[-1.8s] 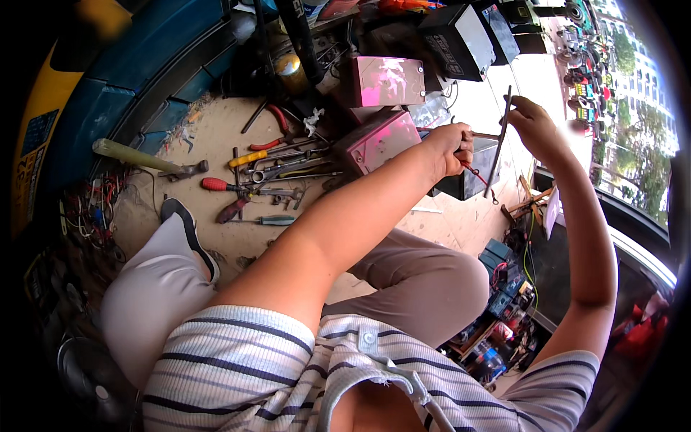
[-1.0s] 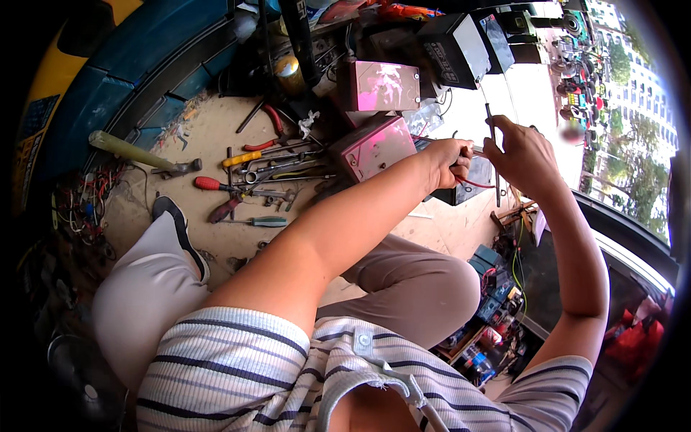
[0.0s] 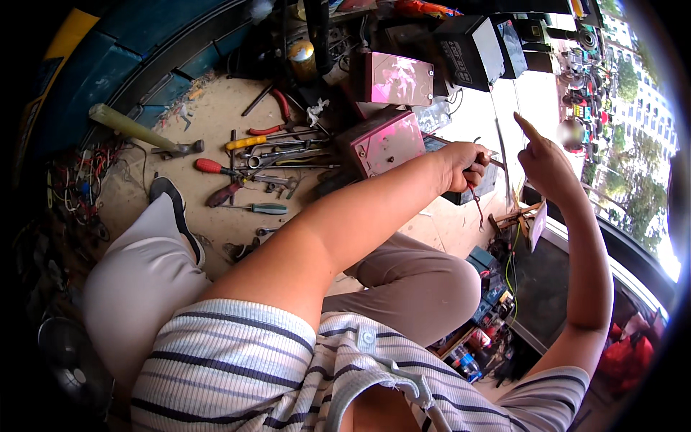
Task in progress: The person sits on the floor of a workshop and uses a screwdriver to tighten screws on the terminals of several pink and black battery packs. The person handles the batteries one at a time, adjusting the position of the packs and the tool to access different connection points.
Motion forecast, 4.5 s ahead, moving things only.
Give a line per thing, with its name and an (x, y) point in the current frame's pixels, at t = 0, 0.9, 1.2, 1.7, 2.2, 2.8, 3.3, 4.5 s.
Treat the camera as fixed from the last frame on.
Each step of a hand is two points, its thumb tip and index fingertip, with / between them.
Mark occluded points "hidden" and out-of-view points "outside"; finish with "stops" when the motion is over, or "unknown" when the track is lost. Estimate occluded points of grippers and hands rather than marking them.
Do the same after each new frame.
metal T-handle socket wrench: (488, 159) (482, 164) (486, 159) (470, 168) (464, 174) (478, 168) (466, 149) (472, 125)
red jumper wires with ring terminals: (473, 193) (462, 195) (465, 193) (457, 204) (432, 207) (409, 159) (399, 156) (401, 158)
left hand: (491, 152)/(483, 151) (486, 159)/(480, 159) (487, 152)/(480, 155) (480, 164)/(476, 169) (462, 171)/(460, 182) (424, 172)/(420, 181) (412, 170)/(407, 180) (412, 172)/(401, 184)
right hand: (523, 161)/(513, 136) (509, 171)/(498, 142) (507, 201)/(501, 183) (488, 189)/(482, 149) (478, 192)/(480, 177) (495, 195)/(490, 190) (481, 165)/(481, 169) (493, 129)/(489, 135)

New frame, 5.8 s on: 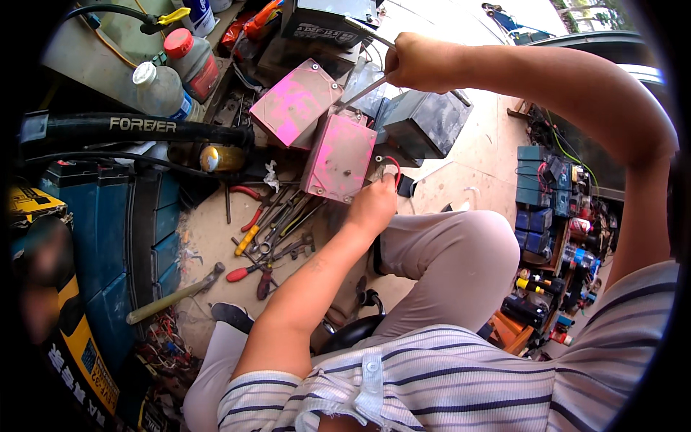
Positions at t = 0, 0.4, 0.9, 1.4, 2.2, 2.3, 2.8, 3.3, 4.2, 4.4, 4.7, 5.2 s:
metal T-handle socket wrench: (375, 85) (377, 101) (392, 98) (392, 95) (387, 94) (393, 85) (405, 83) (404, 108) (480, 97) (503, 92) (558, 147) (585, 164)
red jumper wires with ring terminals: (396, 168) (402, 173) (422, 138) (430, 138) (417, 134) (417, 130) (419, 140) (417, 148) (373, 191) (336, 174) (301, 97) hidden
left hand: (393, 188)/(386, 186) (399, 188)/(392, 183) (380, 86)/(391, 94) (389, 80)/(391, 86) (390, 79)/(387, 89) (390, 75)/(387, 85) (395, 80)/(390, 89) (404, 93)/(402, 101) (375, 142)/(380, 152) (345, 139)/(352, 145) (325, 94)/(331, 97) (349, 95)/(342, 90)
right hand: (396, 80)/(400, 81) (421, 106)/(409, 93) (440, 98)/(407, 92) (419, 150)/(401, 147) (416, 142)/(360, 130) (454, 156)/(413, 150) (455, 82)/(421, 65) (425, 86)/(378, 44) (530, 97)/(504, 71) (555, 124)/(537, 84) (571, 150)/(568, 127) (612, 174)/(617, 157)

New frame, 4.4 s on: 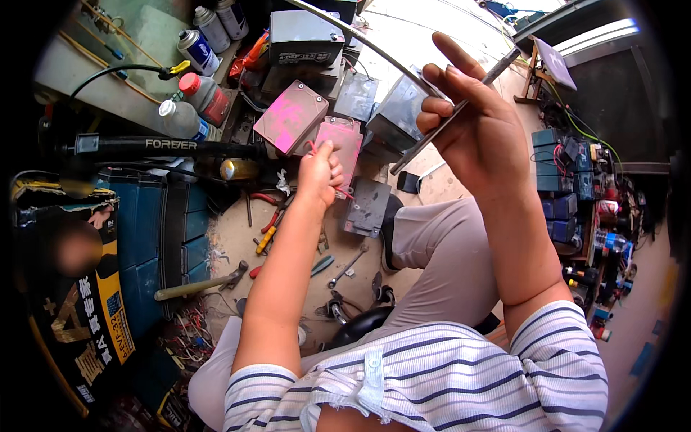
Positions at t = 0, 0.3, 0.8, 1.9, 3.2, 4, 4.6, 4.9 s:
metal T-handle socket wrench: (397, 66) (473, 95) (518, 104) (491, 98) (475, 94) (468, 86) (436, 168) (445, 316)
red jumper wires with ring terminals: (327, 173) (287, 114) hidden (306, 101) (322, 110) (314, 119) (334, 173) (346, 238)
left hand: (331, 143)/(338, 148) (306, 108)/(313, 110) (338, 106)/(333, 103) (337, 118)/(335, 118) (347, 135)/(348, 127) (363, 109)/(353, 109) (327, 126)/(339, 130) (337, 198)/(358, 193)
right hand: (459, 74)/(434, 47) (494, 95)/(479, 73) (563, 107)/(559, 85) (562, 108)/(563, 97) (540, 99)/(537, 84) (537, 91)/(534, 72) (522, 201)/(517, 180) (496, 353)/(492, 337)

